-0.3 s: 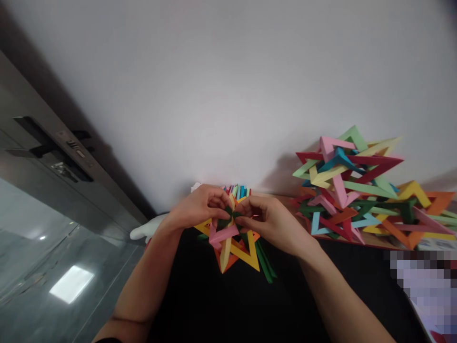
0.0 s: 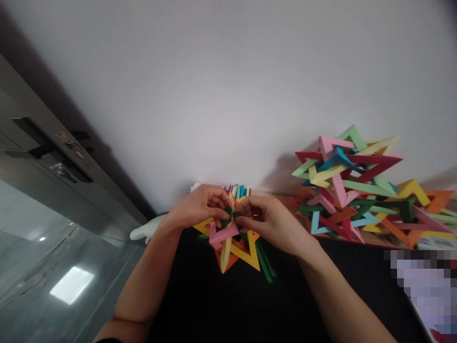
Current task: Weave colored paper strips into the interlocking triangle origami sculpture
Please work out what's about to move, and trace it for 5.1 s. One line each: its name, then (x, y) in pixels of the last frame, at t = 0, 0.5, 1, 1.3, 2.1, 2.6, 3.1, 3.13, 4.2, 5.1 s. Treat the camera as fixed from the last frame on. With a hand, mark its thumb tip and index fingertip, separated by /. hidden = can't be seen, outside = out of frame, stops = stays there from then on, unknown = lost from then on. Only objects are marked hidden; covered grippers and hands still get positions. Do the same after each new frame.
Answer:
left hand: (232, 218)/(234, 212) (233, 218)/(234, 212) (232, 218)/(233, 211) (233, 219)/(231, 211) (233, 219)/(230, 211) (234, 219)/(232, 212) (233, 218)/(233, 211) (233, 218)/(233, 211) (239, 212)/(237, 215) (234, 214)/(234, 207)

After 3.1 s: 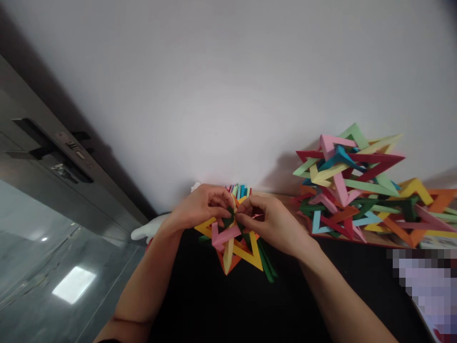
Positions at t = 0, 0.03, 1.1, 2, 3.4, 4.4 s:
small unfinished interlocking triangle origami sculpture: (231, 237) (231, 237) (231, 239) (230, 237) (227, 230) (224, 224)
left hand: (234, 217)/(233, 211) (234, 217)/(233, 211) (240, 212)/(237, 215) (234, 214)/(234, 207) (230, 208)/(235, 202) (221, 204)/(224, 198)
right hand: (240, 217)/(241, 222) (240, 217)/(241, 222) (239, 219)/(241, 223) (239, 221)/(239, 218) (233, 218)/(239, 208) (258, 206)/(260, 211)

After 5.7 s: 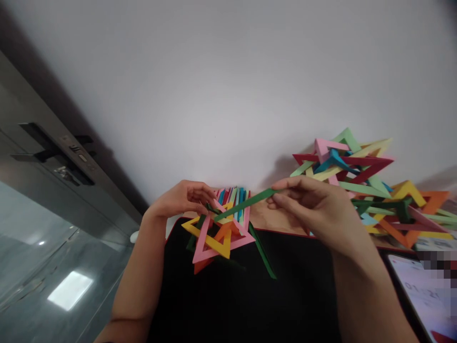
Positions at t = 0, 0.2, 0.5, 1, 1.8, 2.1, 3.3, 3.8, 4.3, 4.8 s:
small unfinished interlocking triangle origami sculpture: (217, 236) (215, 234) (208, 226) (199, 219) (209, 220) (212, 222) (223, 231) stops
dark green folded paper strip: (245, 204) (234, 207) (231, 206) (233, 213) (232, 218) (226, 214) hidden hidden hidden hidden
left hand: (211, 212)/(217, 200) (207, 209)/(213, 197) (199, 202)/(202, 192) (189, 195)/(191, 185) (202, 197)/(205, 191) (205, 208)/(209, 194) (226, 217)/(229, 208) stops
right hand: (276, 196)/(275, 189) (261, 193)/(259, 191) (258, 208)/(254, 210) (259, 222)/(260, 229) (240, 222)/(240, 228) (239, 222)/(239, 231) (230, 218)/(231, 214) (229, 214)/(228, 211) (228, 213)/(228, 211) (228, 215)/(221, 207)

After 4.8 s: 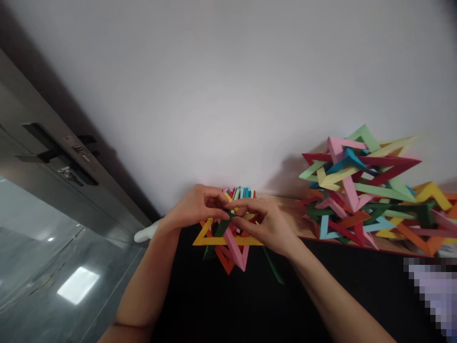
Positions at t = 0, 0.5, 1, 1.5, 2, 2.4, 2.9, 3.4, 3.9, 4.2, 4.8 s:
small unfinished interlocking triangle origami sculpture: (228, 238) (230, 241) (233, 247) (232, 249) (231, 248) (230, 248) (230, 245) (230, 246) (231, 248) (234, 249) (230, 245)
left hand: (231, 219)/(232, 211) (232, 221)/(232, 213) (233, 223)/(234, 208) (233, 222)/(233, 201) (233, 224)/(234, 201) (231, 224)/(233, 200) (234, 223)/(234, 200) (231, 219)/(236, 215) (229, 219)/(234, 221) (228, 219)/(230, 223) (227, 213)/(227, 215)
right hand: (234, 218)/(226, 210) (235, 220)/(224, 212) (235, 220)/(226, 212) (235, 219)/(225, 214) (235, 220)/(224, 213) (235, 219)/(223, 213) (236, 214)/(230, 208) (229, 222)/(237, 219) (232, 221)/(241, 224) (237, 224)/(233, 219) (234, 219)/(230, 217)

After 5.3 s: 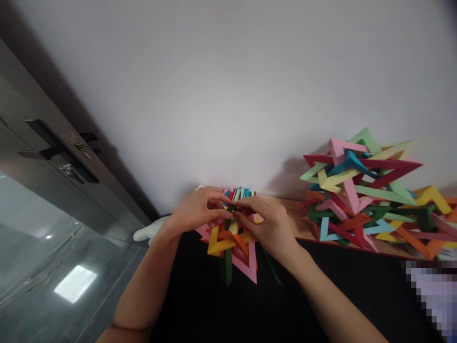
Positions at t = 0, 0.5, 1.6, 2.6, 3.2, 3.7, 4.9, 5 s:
left hand: (233, 216)/(237, 209) (237, 220)/(239, 208) (238, 225)/(238, 214) (239, 226)/(238, 215) (240, 228)/(239, 216) (240, 225)/(239, 214) stops
right hand: (238, 211)/(231, 208) (242, 212)/(234, 212) (240, 214)/(237, 213) (239, 216)/(239, 215) (241, 218)/(240, 217) (243, 221)/(240, 216) (250, 220)/(241, 220) (249, 220)/(240, 220)

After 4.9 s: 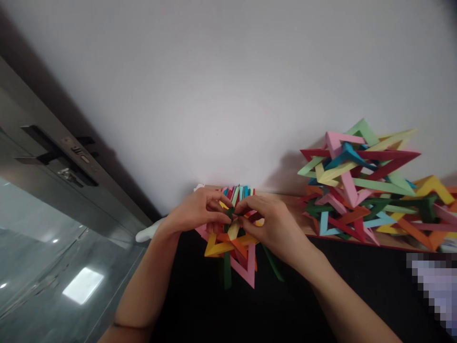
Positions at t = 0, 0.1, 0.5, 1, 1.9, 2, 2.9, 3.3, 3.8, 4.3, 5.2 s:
right hand: (246, 218)/(237, 218) (246, 218)/(236, 218) (243, 216)/(234, 216) (243, 217)/(236, 217) (239, 220)/(240, 219) (239, 220)/(240, 219) (239, 222)/(240, 222) (239, 219)/(241, 223) (238, 221)/(237, 223) (239, 225)/(233, 216) (238, 220)/(225, 217)

